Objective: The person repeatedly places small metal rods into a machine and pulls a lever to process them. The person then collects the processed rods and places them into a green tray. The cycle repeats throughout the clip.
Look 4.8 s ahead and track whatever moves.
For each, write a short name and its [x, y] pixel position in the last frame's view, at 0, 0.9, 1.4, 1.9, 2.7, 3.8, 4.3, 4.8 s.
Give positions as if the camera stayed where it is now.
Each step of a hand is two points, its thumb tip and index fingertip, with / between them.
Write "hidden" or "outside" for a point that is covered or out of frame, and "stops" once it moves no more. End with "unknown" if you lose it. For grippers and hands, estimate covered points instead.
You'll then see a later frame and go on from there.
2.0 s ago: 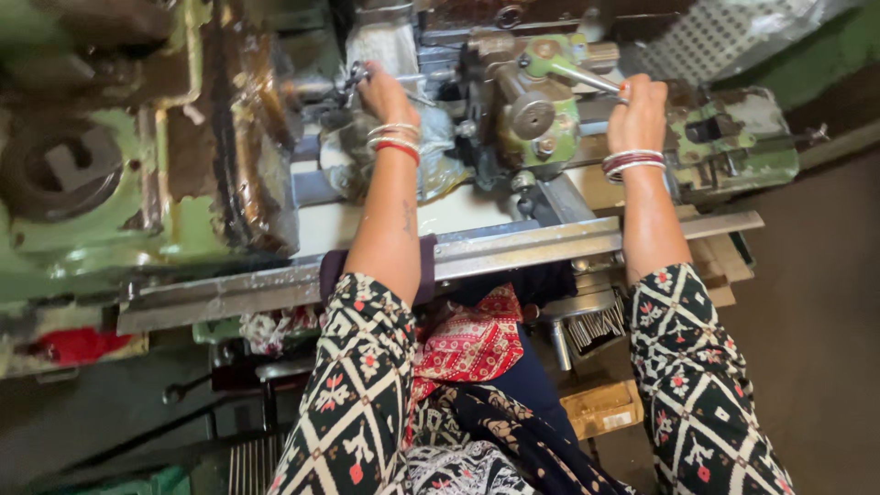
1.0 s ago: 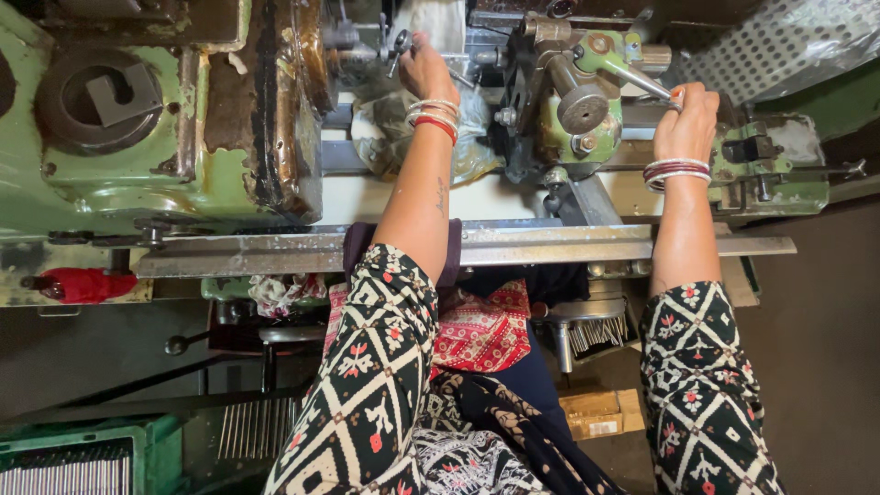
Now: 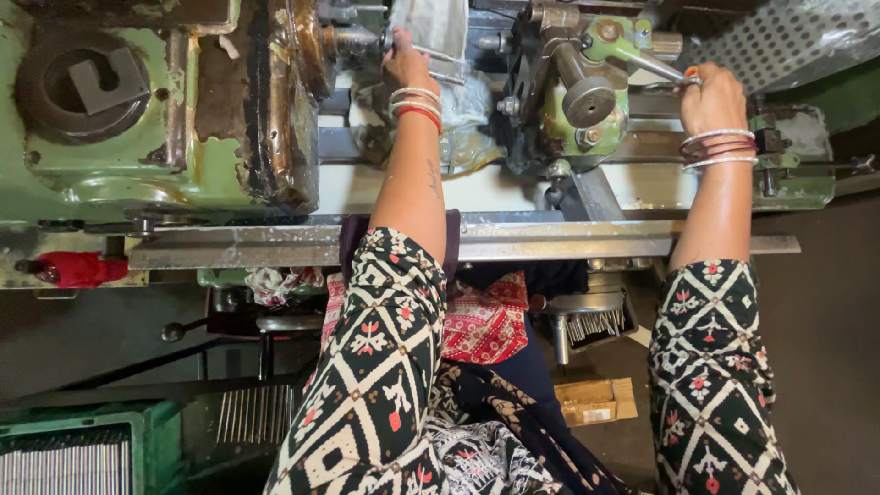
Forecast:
small steel rod: [437, 76] [428, 80] [419, 60] [225, 331] hidden hidden hidden hidden
round metal clamp collar: hidden hidden hidden [205, 345] [320, 361] [361, 258] [353, 267] [303, 277]
thin metal hex key: [686, 83] [854, 180] [617, 244] [401, 302] hidden [383, 255] [355, 264] [326, 274]
left hand: [385, 7]/[403, 15] [415, 7]/[415, 13] [450, 73]/[413, 24] [225, 332]/[205, 333] [320, 350]/[306, 340] outside outside [268, 319]/[261, 301]
right hand: [693, 82]/[688, 79] [872, 161]/[873, 140] [646, 254]/[642, 240] [391, 304]/[389, 307] [324, 338]/[332, 354] [391, 256]/[392, 255] [381, 262]/[385, 268] [319, 263]/[322, 276]

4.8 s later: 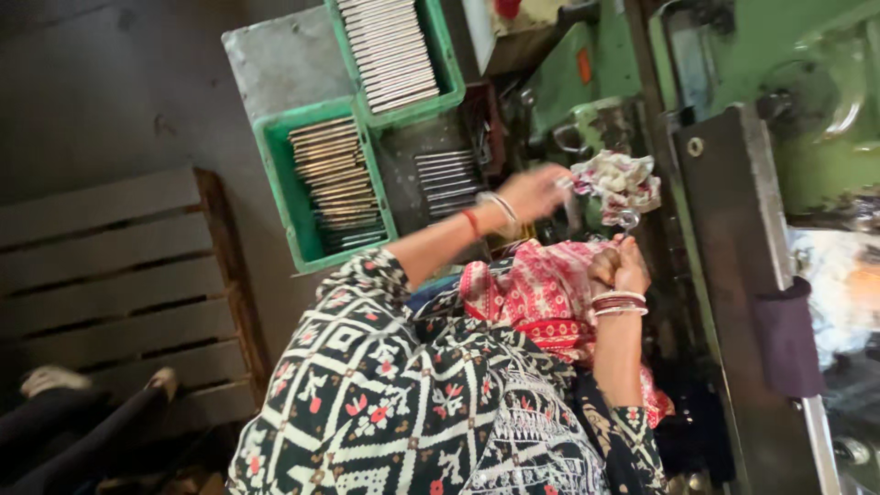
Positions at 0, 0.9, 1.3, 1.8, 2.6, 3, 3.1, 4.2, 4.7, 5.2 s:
small steel rod: [568, 201] [589, 217] [600, 226] [609, 173] [593, 172] [712, 264] [743, 281] hidden hidden [861, 292]
round metal clamp collar: [627, 219] hidden hidden [591, 172] [572, 171] [681, 259] [708, 273] hidden hidden outside
thin metal hex key: [623, 235] hidden hidden [655, 366] [698, 421] [757, 488] outside hidden hidden hidden
left hand: [564, 190]/[580, 179] [617, 260]/[632, 242] [606, 305]/[605, 285] [625, 192]/[591, 181] [607, 184]/[578, 173] [720, 279]/[694, 259] [746, 296]/[720, 274] unknown
right hand: [635, 226]/[620, 231] [624, 255]/[607, 262] [585, 276]/[562, 308] [645, 368]/[638, 363] [694, 420]/[681, 412] [759, 482]/[742, 471] outside/[759, 485] unknown

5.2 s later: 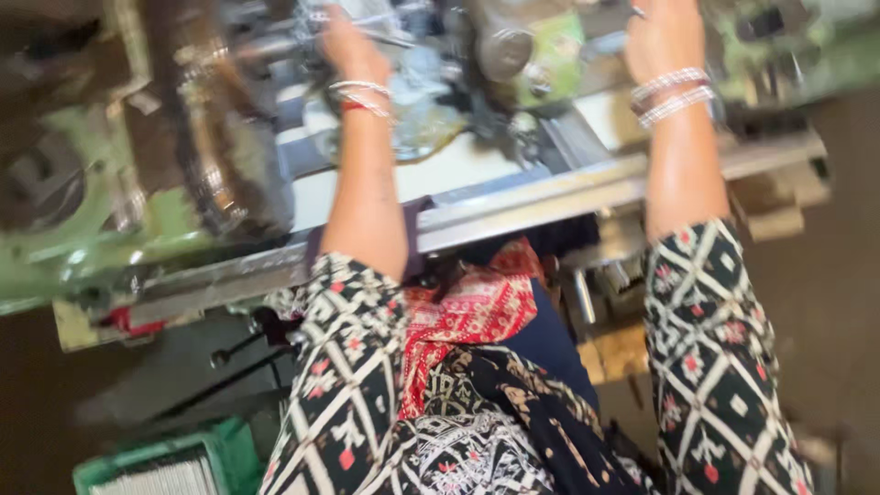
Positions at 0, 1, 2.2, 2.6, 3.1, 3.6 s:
small steel rod: [374, 19] [374, 19] [361, 18] [378, 60] [369, 44] [367, 35]
small steel rod: [385, 37] [404, 17] [403, 35] [396, 31] [387, 26] [377, 21]
round metal clamp collar: [316, 18] outside hidden [330, 26] stops
left hand: outside/[352, 8] outside outside outside/[342, 13] outside/[337, 12] outside/[346, 4]
right hand: [647, 6]/outside outside outside outside outside outside

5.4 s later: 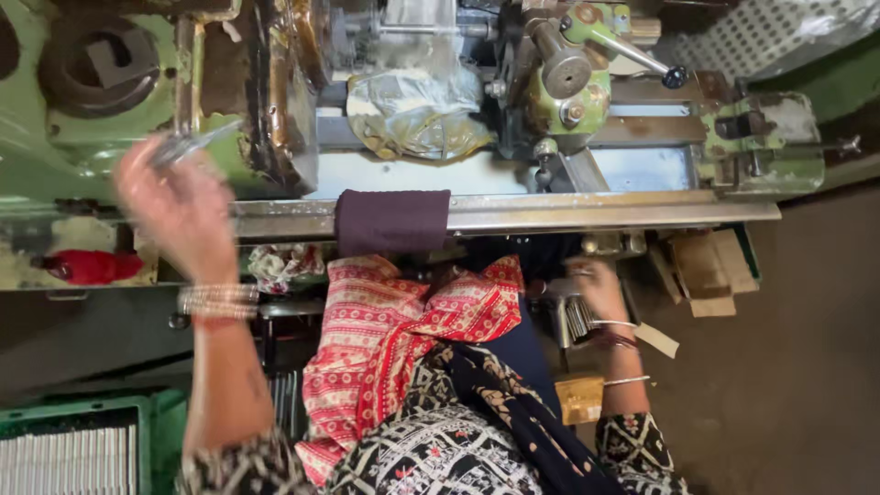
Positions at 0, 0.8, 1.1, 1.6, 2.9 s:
small steel rod: [201, 140] [209, 304] [212, 355] [239, 367] hidden
round metal clamp collar: [164, 154] [256, 321] [298, 328] [302, 322] [357, 271]
thin metal hex key: hidden hidden hidden [306, 318] [371, 272]
left hand: [197, 167]/[177, 151] [272, 312]/[242, 308] [293, 334]/[282, 323] [305, 325]/[278, 313] [262, 431]/[284, 421]
right hand: [574, 269]/[573, 258] [293, 296]/[295, 307] [312, 331]/[319, 331] [303, 308]/[314, 320] [375, 272]/[380, 278]

